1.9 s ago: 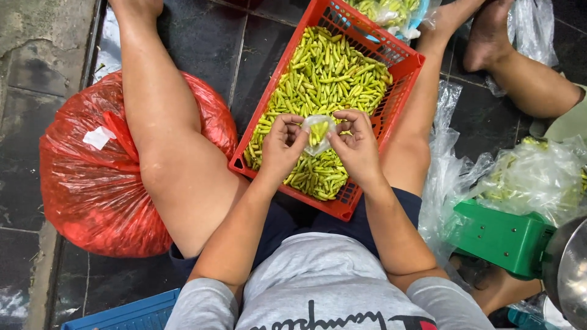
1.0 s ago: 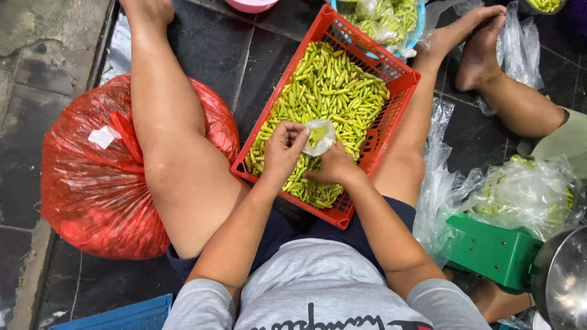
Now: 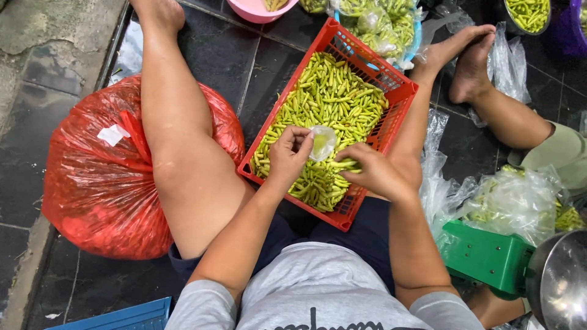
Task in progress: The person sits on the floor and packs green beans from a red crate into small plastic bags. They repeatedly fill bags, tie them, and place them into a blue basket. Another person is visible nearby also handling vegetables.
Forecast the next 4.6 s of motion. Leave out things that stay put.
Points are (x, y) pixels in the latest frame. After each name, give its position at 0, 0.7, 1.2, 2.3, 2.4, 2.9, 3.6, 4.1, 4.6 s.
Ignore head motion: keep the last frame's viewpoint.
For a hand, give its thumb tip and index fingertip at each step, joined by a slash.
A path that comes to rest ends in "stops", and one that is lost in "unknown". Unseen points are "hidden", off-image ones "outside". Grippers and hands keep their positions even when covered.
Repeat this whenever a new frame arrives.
handful of green beans: (347, 166) (343, 141) (317, 141) hidden hidden hidden hidden hidden hidden
right hand: (342, 177)/(333, 162) (339, 146)/(326, 128) (342, 130)/(336, 117) (339, 141)/(337, 133) (328, 153)/(322, 151) (355, 136)/(349, 128) (313, 188)/(312, 161) (332, 176)/(326, 163) (366, 150)/(359, 138)

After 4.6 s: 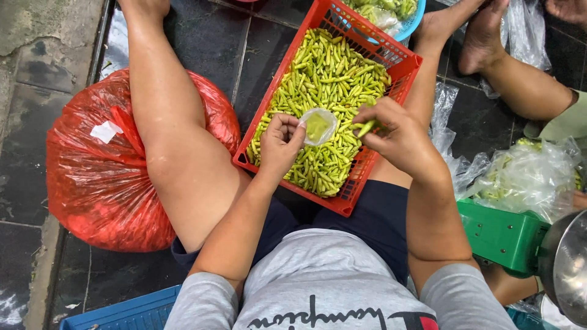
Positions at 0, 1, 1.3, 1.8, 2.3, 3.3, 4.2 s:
left hand: (302, 125)/(298, 124) (303, 128)/(301, 125) (303, 126)/(300, 123) (296, 120)/(293, 118) (296, 123)/(293, 121) (298, 122)/(297, 124) (290, 120)/(292, 119)
right hand: (362, 134)/(355, 121) (348, 117)/(341, 108) (318, 155)/(325, 125) (307, 167)/(315, 140) (336, 157)/(328, 142) (325, 128)/(315, 110) (338, 119)/(339, 111)

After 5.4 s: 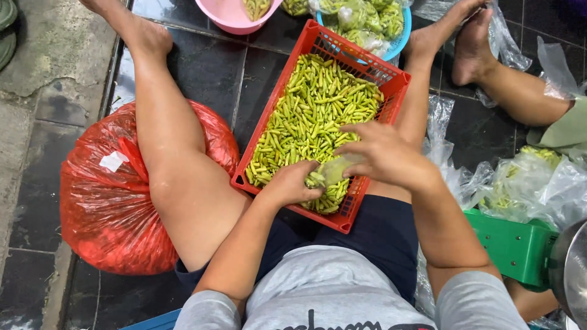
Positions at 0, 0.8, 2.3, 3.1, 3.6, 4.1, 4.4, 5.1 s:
left hand: (323, 192)/(320, 166) (330, 190)/(318, 166) (292, 139)/(327, 145) (312, 192)/(327, 164) (320, 176)/(326, 162) (302, 159)/(286, 140) (305, 159)/(280, 127) (309, 163)/(298, 135)
right hand: (342, 168)/(340, 148) (355, 141)/(384, 102) (319, 175)/(298, 171) (314, 161)/(309, 165) (309, 160)/(308, 158) (317, 158)/(313, 153) (317, 162)/(307, 156) (312, 155)/(309, 149)

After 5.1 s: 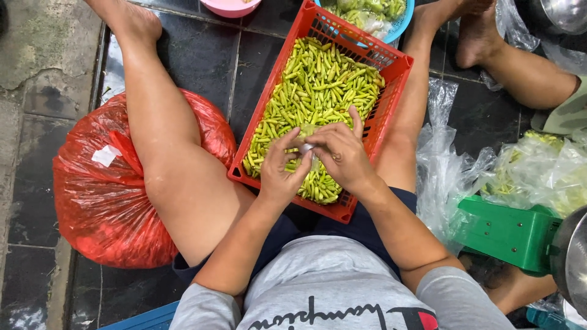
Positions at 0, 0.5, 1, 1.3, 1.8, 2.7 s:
left hand: (308, 154)/(296, 126) (311, 159)/(308, 150) (311, 161)/(309, 152) (316, 162)/(317, 155) (309, 151)/(308, 132) (308, 154)/(310, 139)
right hand: (310, 146)/(308, 141) (310, 153)/(312, 149) (316, 157)/(314, 146) (317, 148)/(323, 131) (413, 28)/(428, 19) (418, 145)/(425, 144)

